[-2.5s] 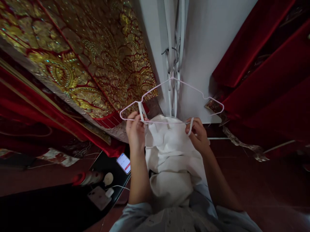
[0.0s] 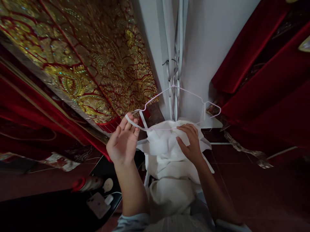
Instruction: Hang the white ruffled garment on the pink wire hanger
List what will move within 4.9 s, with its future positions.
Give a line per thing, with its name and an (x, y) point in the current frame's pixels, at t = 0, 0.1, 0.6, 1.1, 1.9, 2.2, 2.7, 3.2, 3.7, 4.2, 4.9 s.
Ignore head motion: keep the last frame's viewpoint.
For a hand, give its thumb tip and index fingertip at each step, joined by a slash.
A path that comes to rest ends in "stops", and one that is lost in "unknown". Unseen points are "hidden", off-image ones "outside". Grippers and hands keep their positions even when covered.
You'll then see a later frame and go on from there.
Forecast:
left hand: (118, 126)/(128, 118) (113, 129)/(119, 120) (144, 127)/(146, 129) (145, 125)/(146, 128) (134, 131)/(131, 130) (131, 124)/(127, 122) (134, 117)/(127, 115) (140, 112)/(140, 115) (136, 126)/(140, 129) (135, 127)/(141, 130) (139, 125)/(143, 129)
right hand: (178, 137)/(176, 130) (178, 137)/(176, 130) (192, 133)/(192, 123) (203, 113)/(203, 103) (183, 132)/(183, 128) (181, 134)/(182, 129) (180, 136)/(181, 128) (184, 135)/(184, 128) (183, 136)/(183, 128) (228, 112)/(229, 110) (195, 125)/(191, 122)

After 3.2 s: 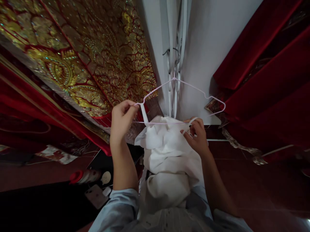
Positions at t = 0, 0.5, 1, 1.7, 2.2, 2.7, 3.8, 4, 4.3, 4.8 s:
left hand: (137, 106)/(137, 108) (132, 120)/(137, 123) (132, 121)/(138, 125) (136, 119)/(141, 124) (149, 123)/(154, 127) (111, 119)/(115, 113) (143, 118)/(148, 125) (144, 118)/(148, 124) (141, 121)/(144, 117) (145, 119)/(136, 105)
right hand: (182, 130)/(183, 124) (182, 131)/(181, 123) (229, 108)/(230, 107) (194, 121)/(190, 118) (174, 127)/(170, 124) (176, 129)/(170, 125) (211, 102)/(220, 86) (201, 113)/(204, 99) (185, 122)/(186, 113) (181, 125)/(185, 113)

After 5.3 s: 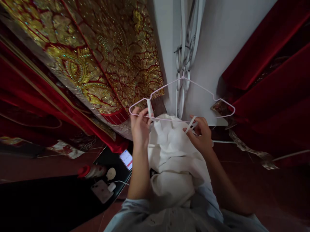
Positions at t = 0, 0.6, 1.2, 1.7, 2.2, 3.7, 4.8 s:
left hand: (143, 110)/(140, 109) (157, 117)/(151, 115) (157, 121)/(156, 119) (126, 114)/(130, 110) (152, 115)/(152, 122) (132, 119)/(131, 116) (146, 117)/(148, 117)
right hand: (185, 128)/(187, 117) (213, 107)/(220, 101) (181, 133)/(181, 122) (181, 129)/(181, 120) unknown

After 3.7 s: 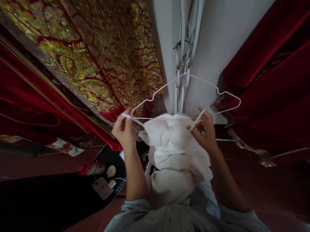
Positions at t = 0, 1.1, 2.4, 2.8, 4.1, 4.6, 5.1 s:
white ruffled garment: (175, 156) (176, 155) (177, 156) (174, 154) (179, 150) (182, 155) (176, 154)
left hand: (131, 117)/(130, 114) (145, 115)/(147, 115) (158, 119)/(159, 119) (129, 110)/(132, 103) (146, 110)/(151, 118) (156, 114)/(158, 116) (137, 118)/(139, 112)
right hand: (186, 127)/(198, 109) (182, 130)/(193, 113) (180, 127)/(180, 119) (179, 127)/(178, 118) (230, 101)/(245, 84) (197, 121)/(197, 115) (201, 119)/(201, 107)

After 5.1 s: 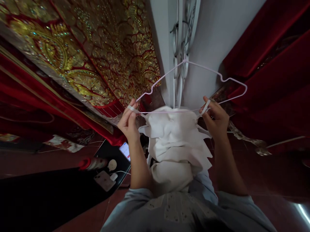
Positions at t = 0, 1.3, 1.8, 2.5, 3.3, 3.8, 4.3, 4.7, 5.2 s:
pink wire hanger: (187, 86) (183, 87) (179, 87) (185, 86) (182, 85) (180, 85) (184, 85) stops
left hand: (134, 111)/(136, 105) (138, 105)/(139, 108) (131, 103)/(133, 107) (167, 119)/(167, 119) (143, 104)/(151, 111) (140, 102)/(146, 110) (144, 102)/(149, 111) (144, 102)/(150, 111) (129, 111)/(131, 107)
right hand: (201, 110)/(201, 98) (228, 104)/(234, 96) (209, 93)/(214, 98) (183, 117)/(181, 119) (203, 109)/(210, 98) (206, 102)/(208, 103) (217, 95)/(230, 76) (228, 108)/(242, 93) (190, 119)/(193, 102)

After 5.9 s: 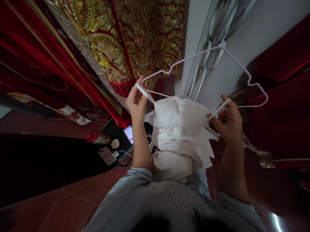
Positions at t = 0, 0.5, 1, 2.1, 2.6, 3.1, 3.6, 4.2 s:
pink wire hanger: (212, 77) (215, 77) (212, 76) (206, 71) (208, 72) (206, 74) (203, 76) (213, 77)
white ruffled garment: (178, 137) (181, 137) (185, 140) (183, 139) (182, 140) (180, 140) (186, 141) (191, 142)
left hand: (148, 93)/(142, 82) (172, 77)/(167, 78) (168, 91)/(166, 88) (173, 97)/(169, 97) (177, 100)/(174, 98) (156, 90)/(151, 86) (164, 87)/(165, 97) (173, 94)/(173, 99)
right hand: (206, 116)/(219, 96) (208, 116)/(224, 95) (206, 116)/(217, 101) (194, 113)/(192, 104) (196, 108)/(205, 94) unknown

